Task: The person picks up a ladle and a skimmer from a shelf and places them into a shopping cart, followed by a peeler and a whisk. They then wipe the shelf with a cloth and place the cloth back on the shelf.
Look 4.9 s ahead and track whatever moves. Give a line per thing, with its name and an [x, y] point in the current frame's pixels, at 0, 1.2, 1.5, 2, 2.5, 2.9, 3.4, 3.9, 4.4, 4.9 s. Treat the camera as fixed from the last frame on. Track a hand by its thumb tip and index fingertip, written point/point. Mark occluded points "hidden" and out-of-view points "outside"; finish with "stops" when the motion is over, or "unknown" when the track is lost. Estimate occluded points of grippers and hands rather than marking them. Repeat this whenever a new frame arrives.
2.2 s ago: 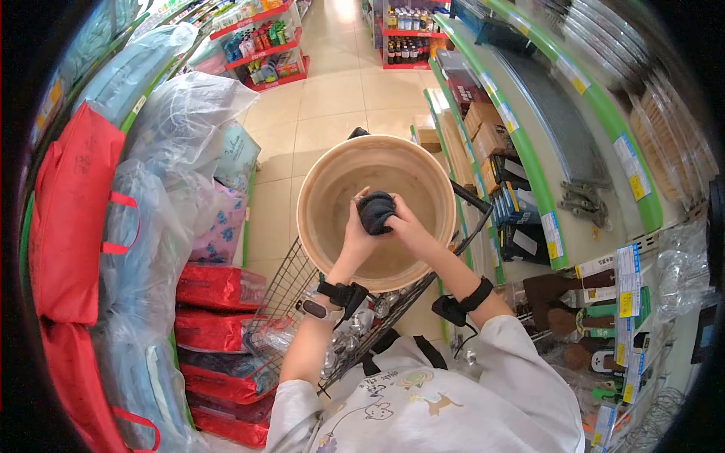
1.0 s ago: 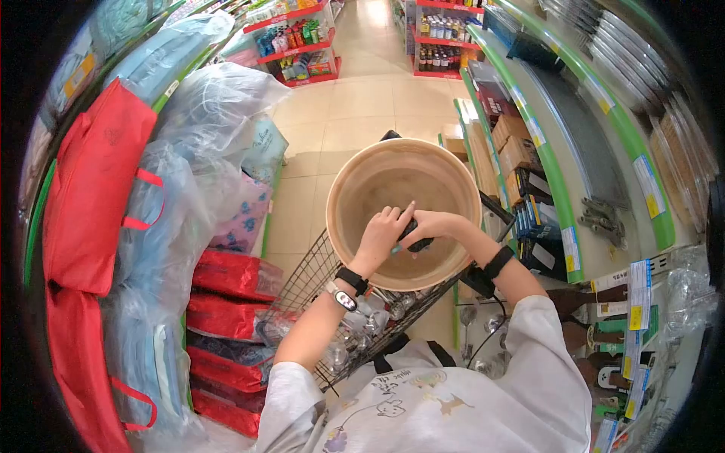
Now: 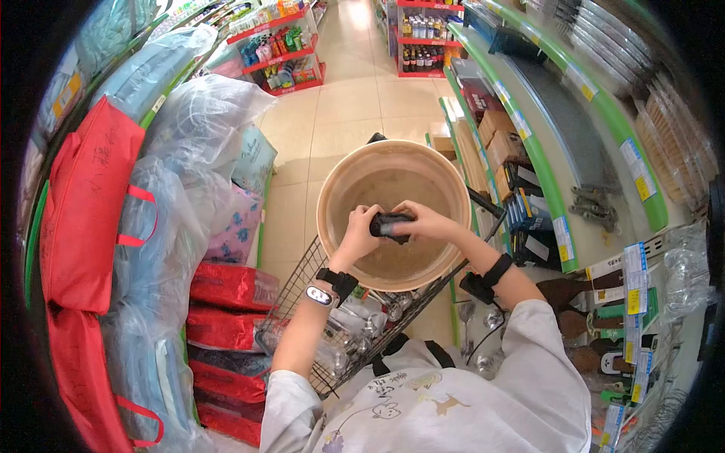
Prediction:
green and black cleaning cloth: [390, 226] [399, 230] [397, 222] [403, 221] [412, 215] [421, 223] [414, 233] [403, 222] [402, 226] [403, 229]
left hand: [381, 235]/[380, 213] [391, 231]/[393, 227] [399, 228]/[394, 227] [385, 228]/[386, 212] [395, 218]/[396, 202] [397, 217]/[407, 196] [399, 229]/[400, 224] [395, 233]/[394, 232] [405, 243]/[407, 241] [407, 245]/[411, 240]
right hand: [398, 230]/[396, 218] [404, 233]/[404, 223] [402, 216]/[400, 213] [406, 211]/[396, 210] [418, 194]/[401, 216] [422, 192]/[407, 226] [413, 248]/[414, 247] [409, 223]/[403, 213] stops

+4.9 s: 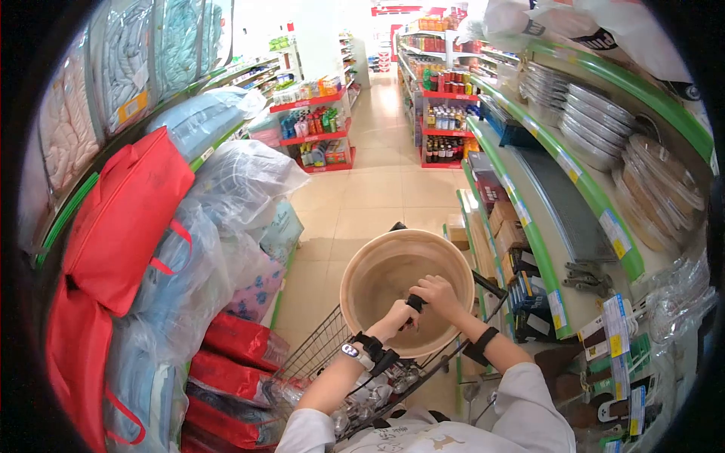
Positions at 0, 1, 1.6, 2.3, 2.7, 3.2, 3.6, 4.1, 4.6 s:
green and black cleaning cloth: [415, 304] [421, 318] [418, 320] [418, 318] [414, 314] [420, 310] [410, 315] [419, 306] [448, 415]
left hand: [417, 318]/[421, 313] [410, 330]/[411, 311] [405, 333]/[406, 312] [405, 331]/[407, 311] [402, 322]/[402, 305] [406, 306]/[417, 280] [399, 317]/[402, 308] [412, 329]/[401, 290] [446, 417]/[454, 391]
right hand: [421, 297]/[416, 291] [426, 324]/[427, 309] [423, 324]/[423, 312] [422, 324]/[423, 310] [422, 320]/[419, 303] [429, 293]/[413, 320] [420, 328]/[416, 320] [426, 318]/[432, 300] [434, 435]/[454, 410]

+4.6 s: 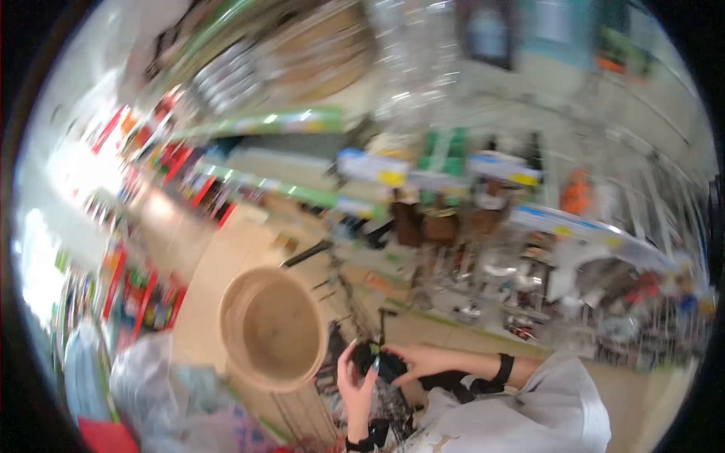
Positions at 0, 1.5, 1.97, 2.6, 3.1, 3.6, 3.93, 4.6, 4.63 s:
green and black cleaning cloth: [378, 362] [639, 353] [666, 332] [682, 337] hidden hidden hidden [705, 178] [704, 175]
left hand: [375, 367]/[356, 347] [633, 363]/[637, 340] [659, 312]/[665, 300] [673, 306]/[676, 282] [646, 308]/[646, 301] [602, 310]/[603, 300] [622, 310]/[622, 301] [623, 316]/[620, 311] [620, 316]/[617, 311]
right hand: [394, 383]/[381, 352] [649, 351]/[647, 343] [679, 335]/[676, 326] [683, 328]/[679, 310] unknown

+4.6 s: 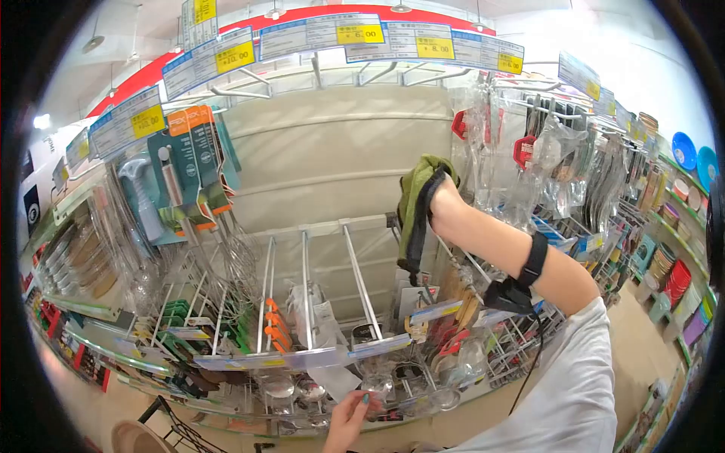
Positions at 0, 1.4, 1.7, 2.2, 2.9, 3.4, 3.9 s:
green and black cleaning cloth: [419, 207] [417, 144] [351, 187] [315, 118] [324, 141] [288, 156] [252, 140]
left hand: [366, 402]/[373, 395] [355, 400]/[361, 396] [343, 406]/[351, 401] [296, 433]/[304, 424] [327, 414]/[333, 408] [306, 428]/[313, 419] [277, 445]/[284, 438]
right hand: [430, 160]/[408, 172] [442, 104]/[414, 100] [375, 148]/[361, 141] [323, 86]/[318, 76] [334, 93]/[320, 89] [292, 132]/[290, 123] [263, 100]/[253, 91]

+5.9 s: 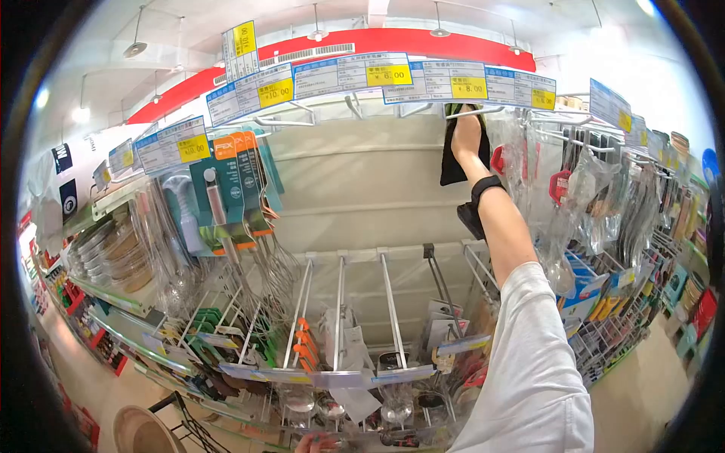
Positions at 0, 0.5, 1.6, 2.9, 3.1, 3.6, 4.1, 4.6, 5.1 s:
green and black cleaning cloth: [459, 147] [408, 165] [420, 159] [373, 154] [369, 186] [330, 150] [333, 151] [326, 206] [304, 163]
left hand: [317, 444]/[321, 436] [322, 440]/[329, 434] [313, 450]/[318, 445] [299, 452]/[305, 447] [301, 452]/[307, 447] outside/[298, 449] outside/[293, 451] outside/[304, 447] outside
right hand: [460, 115]/[458, 109] [408, 144]/[425, 121] [423, 151]/[417, 126] [385, 140]/[376, 106] [370, 178]/[362, 146] [332, 111]/[328, 98] [338, 116]/[331, 102] [340, 169]/[342, 160] [306, 164]/[302, 156]

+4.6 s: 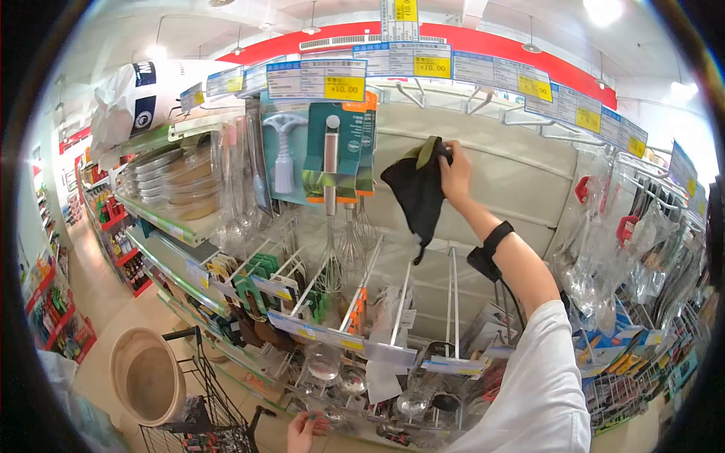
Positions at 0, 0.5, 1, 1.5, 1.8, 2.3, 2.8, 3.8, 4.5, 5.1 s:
green and black cleaning cloth: [418, 187] [407, 140] [395, 128] [394, 118] [403, 151] [389, 154] [461, 173] [517, 218] [474, 214] [394, 199]
left hand: [313, 419]/[319, 414] [301, 423]/[308, 419] [285, 425]/[292, 420] [284, 426]/[293, 421] [287, 430]/[290, 424] [293, 426]/[300, 423] [316, 419]/[320, 415] [308, 420]/[313, 415] [296, 414]/[302, 411] unknown
right hand: [440, 156]/[443, 148] [410, 142]/[406, 134] [389, 105]/[390, 81] [398, 103]/[398, 88] [415, 142]/[412, 121] [396, 143]/[384, 125] [471, 161]/[462, 147] [526, 216]/[523, 205] [486, 206]/[461, 196] [395, 214]/[381, 180]

